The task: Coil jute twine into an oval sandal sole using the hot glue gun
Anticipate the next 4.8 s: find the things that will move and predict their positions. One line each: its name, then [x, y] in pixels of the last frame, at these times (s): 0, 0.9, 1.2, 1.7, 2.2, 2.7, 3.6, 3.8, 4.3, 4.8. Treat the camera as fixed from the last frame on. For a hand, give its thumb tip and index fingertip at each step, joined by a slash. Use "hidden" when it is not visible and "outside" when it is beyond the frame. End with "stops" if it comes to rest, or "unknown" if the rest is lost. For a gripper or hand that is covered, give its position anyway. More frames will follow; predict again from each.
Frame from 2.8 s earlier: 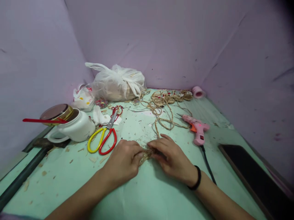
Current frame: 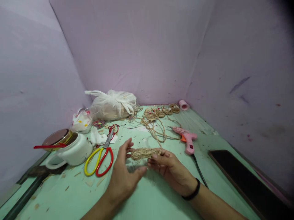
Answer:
coiled jute twine sole: [145, 153] [120, 148] [119, 147] [120, 147] [120, 147] [120, 147] [122, 148] [122, 149] [124, 152] [126, 153]
pink hot glue gun: [187, 137] [186, 137] [190, 126] [161, 139] [160, 142] stops
left hand: [143, 165]/[132, 141] [124, 150]/[120, 146] [122, 148]/[119, 145] [123, 150]/[121, 147] [123, 149]/[121, 146] [124, 150]/[121, 146] [124, 150]/[121, 147] [125, 151]/[121, 148] [128, 155]/[126, 149] [133, 158]/[131, 151]
right hand: [152, 156]/[152, 154] [185, 147]/[192, 152] [193, 141]/[196, 140] [165, 149]/[159, 151] [163, 153]/[158, 151] [162, 152]/[161, 156] [163, 150]/[162, 155] [164, 151]/[164, 154] stops

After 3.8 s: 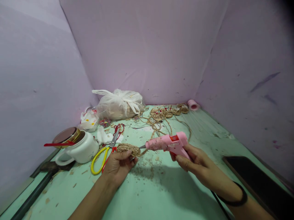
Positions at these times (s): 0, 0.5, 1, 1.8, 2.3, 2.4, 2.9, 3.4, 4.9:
coiled jute twine sole: [129, 149] [131, 152] [133, 154] [136, 156] [135, 155] [136, 156] [138, 160] [134, 156] [137, 160]
pink hot glue gun: [170, 144] [170, 145] [169, 146] [168, 147] [169, 147] [169, 147] [168, 148] [196, 131] [193, 136]
left hand: [132, 152]/[128, 148] [135, 156]/[133, 149] [140, 160]/[138, 152] [143, 163]/[139, 154] [142, 163]/[139, 155] [143, 164]/[139, 156] [145, 168]/[141, 161] [140, 159]/[138, 155] [143, 163]/[140, 161]
right hand: [174, 155]/[174, 158] [174, 156]/[173, 159] [173, 157]/[172, 158] [172, 158]/[174, 161] [174, 157]/[177, 162] [173, 158]/[175, 160] [172, 159]/[175, 163] [190, 134]/[193, 137] [155, 163]/[162, 161]

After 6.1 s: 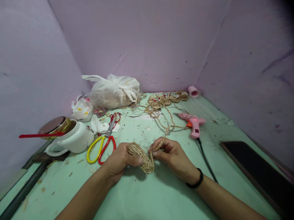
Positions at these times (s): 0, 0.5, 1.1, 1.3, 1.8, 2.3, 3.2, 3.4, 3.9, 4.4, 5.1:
coiled jute twine sole: [141, 157] [143, 161] [144, 165] [146, 162] [148, 159] [149, 157] [149, 160] [149, 159] [149, 159] [149, 159] [150, 156]
left hand: [144, 164]/[144, 159] [145, 169]/[144, 158] [145, 173]/[150, 145] [147, 167]/[143, 136] [150, 168]/[144, 166] [150, 161]/[145, 169] [139, 163]/[144, 169] [138, 163]/[144, 169] [138, 164]/[145, 171] [140, 164]/[142, 173] [150, 164]/[146, 163]
right hand: [151, 154]/[153, 151] [148, 160]/[149, 151] [151, 156]/[149, 150] [152, 159]/[153, 154] [154, 153]/[162, 158] [158, 156]/[161, 159] [158, 168]/[161, 168] [158, 165]/[162, 168] [157, 161]/[161, 162] [158, 158]/[156, 158] [158, 159]/[159, 160]

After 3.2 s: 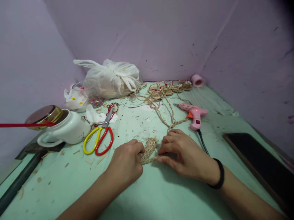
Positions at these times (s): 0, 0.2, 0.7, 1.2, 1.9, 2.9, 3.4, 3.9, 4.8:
left hand: [137, 155]/[142, 160] [136, 155]/[143, 160] [136, 156]/[143, 162] [138, 156]/[140, 164] [148, 156]/[144, 155] [143, 160]/[145, 156] [143, 159]/[143, 154] [143, 162]/[143, 161] [143, 160]/[144, 152]
right hand: [157, 160]/[160, 160] [157, 156]/[161, 159] [155, 152]/[160, 153] [157, 149]/[155, 149] [157, 150]/[158, 151] [162, 149]/[162, 153] [151, 157]/[146, 158] [150, 155]/[147, 162] [155, 148]/[147, 141]

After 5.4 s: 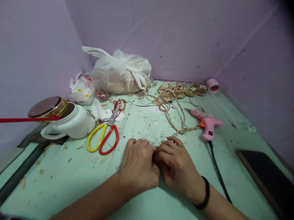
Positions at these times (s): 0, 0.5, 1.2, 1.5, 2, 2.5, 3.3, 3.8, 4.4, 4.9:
coiled jute twine sole: [154, 156] [146, 171] [155, 165] [151, 165] [141, 138] [133, 128] [142, 137] [110, 119] [69, 95] [130, 101]
pink hot glue gun: [208, 122] [208, 122] [208, 122] [208, 122] [207, 121] [223, 117] [188, 113] [156, 116] outside [240, 54]
left hand: [150, 164]/[152, 162] [155, 172]/[155, 166] [154, 158]/[160, 158] [156, 165]/[153, 158] [137, 144]/[141, 135] [131, 135]/[132, 126] [126, 142]/[129, 137] unknown
right hand: [161, 160]/[155, 166] [205, 132]/[203, 129] [171, 150]/[166, 153] [184, 136]/[180, 129] [200, 126]/[207, 129] [211, 132]/[218, 131] [174, 132]/[173, 118] [148, 142]/[141, 124] [212, 28]/[216, 26] unknown

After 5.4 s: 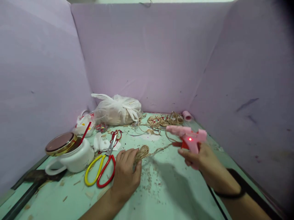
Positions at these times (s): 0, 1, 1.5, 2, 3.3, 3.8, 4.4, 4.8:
coiled jute twine sole: [142, 153] [138, 152] [139, 152] [140, 153] [139, 162] [133, 161] stops
pink hot glue gun: [190, 138] [179, 163] [173, 170] [174, 172] [180, 160] [163, 150] [158, 153] [159, 153]
left hand: [137, 160]/[139, 151] [134, 158]/[136, 149] [137, 159]/[138, 150] [139, 159]/[140, 151] [136, 162]/[137, 152] [174, 170]/[161, 154] [167, 169]/[158, 158] [167, 169]/[161, 159]
right hand: [177, 147]/[177, 142] [172, 173]/[159, 157] [168, 179]/[157, 167] [168, 179]/[174, 185] [173, 169]/[165, 164] [158, 152]/[149, 152] [189, 137]/[190, 135] [185, 138]/[186, 135]

